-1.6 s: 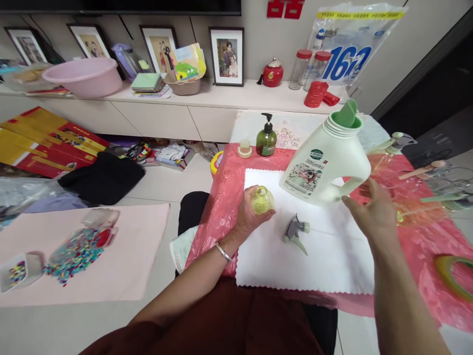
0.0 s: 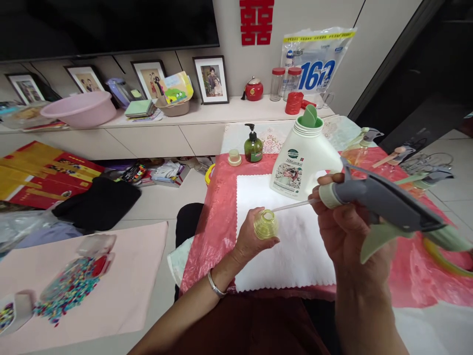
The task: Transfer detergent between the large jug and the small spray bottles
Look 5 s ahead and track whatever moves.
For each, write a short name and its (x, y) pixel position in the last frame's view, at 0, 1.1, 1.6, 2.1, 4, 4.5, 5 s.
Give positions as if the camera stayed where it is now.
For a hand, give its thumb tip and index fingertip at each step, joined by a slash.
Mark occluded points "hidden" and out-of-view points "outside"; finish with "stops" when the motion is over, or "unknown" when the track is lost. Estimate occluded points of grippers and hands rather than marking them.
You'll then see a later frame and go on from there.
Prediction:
grey trigger spray head: (388, 209) (274, 215) (265, 216) (259, 211) (266, 206) (265, 207) (285, 205)
right hand: (337, 203)/(335, 176) (271, 217)/(264, 207) (263, 218)/(261, 208) (268, 220)/(262, 210) (267, 222)/(257, 214) (266, 224)/(255, 216) (273, 218)/(271, 209)

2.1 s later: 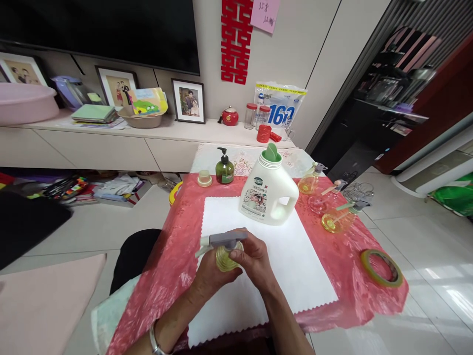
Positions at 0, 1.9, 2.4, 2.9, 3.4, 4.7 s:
yellow clear spray bottle: hidden hidden hidden (234, 251) (248, 262) (366, 261)
grey trigger spray head: (222, 241) (230, 235) (230, 236) (250, 234) (272, 241) (405, 248)
right hand: (231, 251)/(226, 239) (229, 253)/(221, 244) (228, 256)/(218, 246) (235, 249)/(235, 238) (252, 250)/(255, 244) (356, 250)/(375, 246)

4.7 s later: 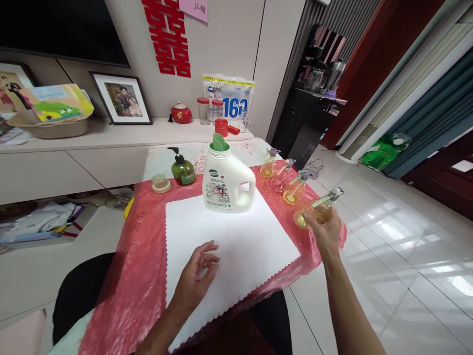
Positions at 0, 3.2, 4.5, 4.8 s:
yellow clear spray bottle: (307, 217) (297, 212) stops
grey trigger spray head: (328, 199) (315, 196) stops
dark green pump bottle: (183, 172) (181, 204) (206, 247) (205, 247)
black pump head: (176, 154) (159, 181) (180, 238) (180, 239)
left hand: (215, 261)/(213, 245) (188, 210)/(172, 191) (215, 259)/(196, 232) (218, 261)/(195, 231)

